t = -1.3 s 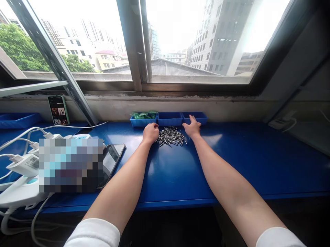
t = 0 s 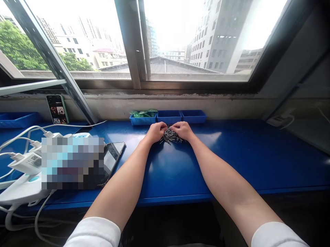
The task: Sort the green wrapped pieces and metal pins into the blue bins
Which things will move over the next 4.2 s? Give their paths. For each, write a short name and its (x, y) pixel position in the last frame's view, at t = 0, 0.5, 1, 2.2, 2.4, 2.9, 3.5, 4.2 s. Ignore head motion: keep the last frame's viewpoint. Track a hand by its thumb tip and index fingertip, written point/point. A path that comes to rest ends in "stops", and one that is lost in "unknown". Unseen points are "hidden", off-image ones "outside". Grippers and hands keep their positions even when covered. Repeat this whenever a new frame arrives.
small metal pin: (169, 128) (169, 126) (179, 117) hidden hidden hidden hidden hidden
small metal pin: hidden hidden hidden hidden hidden (179, 130) (175, 123) (169, 125)
left hand: (167, 129)/(168, 129) (167, 127)/(169, 128) (161, 124)/(161, 121) (156, 129)/(159, 126) (157, 129)/(159, 126) (157, 129)/(160, 127) (164, 126)/(165, 123) (167, 126)/(169, 127)
right hand: (171, 127)/(170, 129) (172, 126)/(170, 126) (181, 120)/(179, 117) (180, 130)/(180, 129) (180, 129)/(181, 129) (179, 130)/(179, 132) (176, 121)/(175, 122) (171, 124)/(170, 124)

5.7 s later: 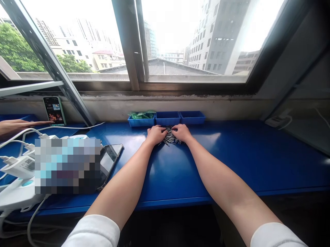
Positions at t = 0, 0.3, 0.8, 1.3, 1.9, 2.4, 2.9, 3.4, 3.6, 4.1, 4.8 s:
small metal pin: hidden hidden hidden hidden hidden hidden (176, 125) (170, 124) (171, 124) (169, 126) (178, 118)
left hand: (167, 130)/(167, 130) (167, 131)/(166, 131) (165, 127)/(166, 128) (166, 125)/(167, 129) (154, 126)/(156, 124) (166, 130)/(163, 126) (168, 131)/(165, 128) (173, 133)/(174, 127) (172, 132)/(173, 127) (167, 127)/(169, 129) (162, 125)/(161, 121)
right hand: (172, 131)/(171, 129) (172, 131)/(170, 130) (170, 129)/(170, 130) (174, 127)/(172, 127) (185, 124)/(187, 115) (180, 129)/(179, 130) (177, 125)/(176, 127) (172, 125)/(169, 125) (171, 125)/(170, 124) (169, 124)/(172, 127) (180, 120)/(178, 119)

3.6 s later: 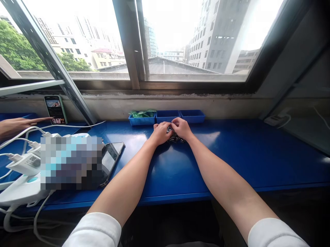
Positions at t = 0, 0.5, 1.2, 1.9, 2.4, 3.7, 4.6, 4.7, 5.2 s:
small metal pin: (171, 123) (169, 125) (179, 117) hidden hidden hidden hidden hidden hidden
left hand: (172, 130)/(173, 125) (168, 125)/(169, 127) (162, 123)/(162, 120) (164, 127)/(161, 124) (164, 127)/(163, 126) (165, 125)/(167, 128) (161, 126)/(159, 125) (165, 127)/(161, 125) (170, 132)/(168, 130)
right hand: (172, 124)/(171, 123) (169, 122)/(172, 126) (180, 118)/(178, 117) (182, 122)/(181, 118) (176, 130)/(176, 131) (172, 124)/(172, 125) (179, 124)/(182, 116) (179, 124)/(179, 118) (171, 129)/(170, 130)

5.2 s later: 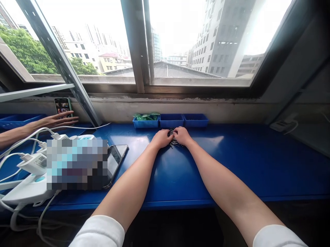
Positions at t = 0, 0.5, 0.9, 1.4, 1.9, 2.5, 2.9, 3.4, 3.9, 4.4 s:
left hand: (174, 135)/(171, 134) (172, 131)/(173, 131) (171, 130)/(174, 131) (169, 129)/(170, 132) (160, 129)/(159, 126) (164, 130)/(164, 129) (173, 137)/(169, 130) (173, 135)/(171, 131) (174, 135)/(170, 131) (174, 132)/(174, 131)
right hand: (174, 132)/(173, 134) (178, 124)/(179, 131) (175, 124)/(179, 134) (174, 127)/(173, 129) (189, 125)/(190, 118) (185, 127)/(192, 116) (178, 132)/(177, 128) (175, 133)/(172, 132) (175, 132)/(173, 130) (175, 126)/(174, 126)

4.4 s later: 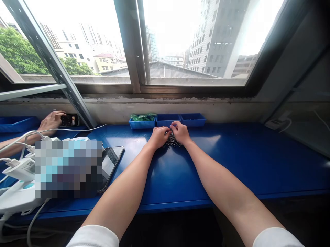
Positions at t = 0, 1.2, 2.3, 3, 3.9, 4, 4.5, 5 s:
small metal pin: (171, 127) (179, 118) hidden hidden hidden hidden hidden hidden
small metal pin: hidden hidden hidden (171, 132) (173, 130) (172, 128) (168, 129) (174, 121)
left hand: (171, 132)/(171, 131) (160, 129)/(159, 126) (171, 134)/(167, 130) (172, 137)/(169, 131) (170, 134)/(169, 129) (170, 133)/(170, 129) (167, 130)/(169, 133) (166, 130)/(165, 126)
right hand: (171, 126)/(171, 126) (179, 126)/(179, 119) (176, 130)/(176, 125) (171, 134)/(170, 134) (173, 128)/(174, 132) (172, 127)/(173, 132) (169, 126)/(170, 130) (173, 126)/(174, 121)

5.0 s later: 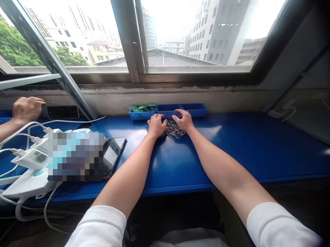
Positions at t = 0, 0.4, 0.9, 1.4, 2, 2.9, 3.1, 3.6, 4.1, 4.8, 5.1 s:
small metal pin: hidden hidden (170, 123) (171, 123) (172, 116) (170, 119) (170, 118) (182, 106) hidden hidden hidden
left hand: (166, 120)/(165, 117) (167, 123)/(167, 122) (168, 124)/(168, 125) (170, 124)/(168, 125) (171, 122)/(172, 118) (167, 119)/(168, 123) (166, 118)/(168, 123) (165, 119)/(166, 117) (166, 121)/(166, 118) (168, 122)/(166, 119) (173, 126)/(170, 122)
right hand: (174, 116)/(174, 111) (172, 121)/(176, 110) (171, 124)/(171, 124) (171, 125)/(171, 125) (171, 117)/(172, 115) (171, 118)/(172, 121) (171, 118)/(171, 119) (179, 117)/(181, 108) (180, 120)/(185, 108) stops

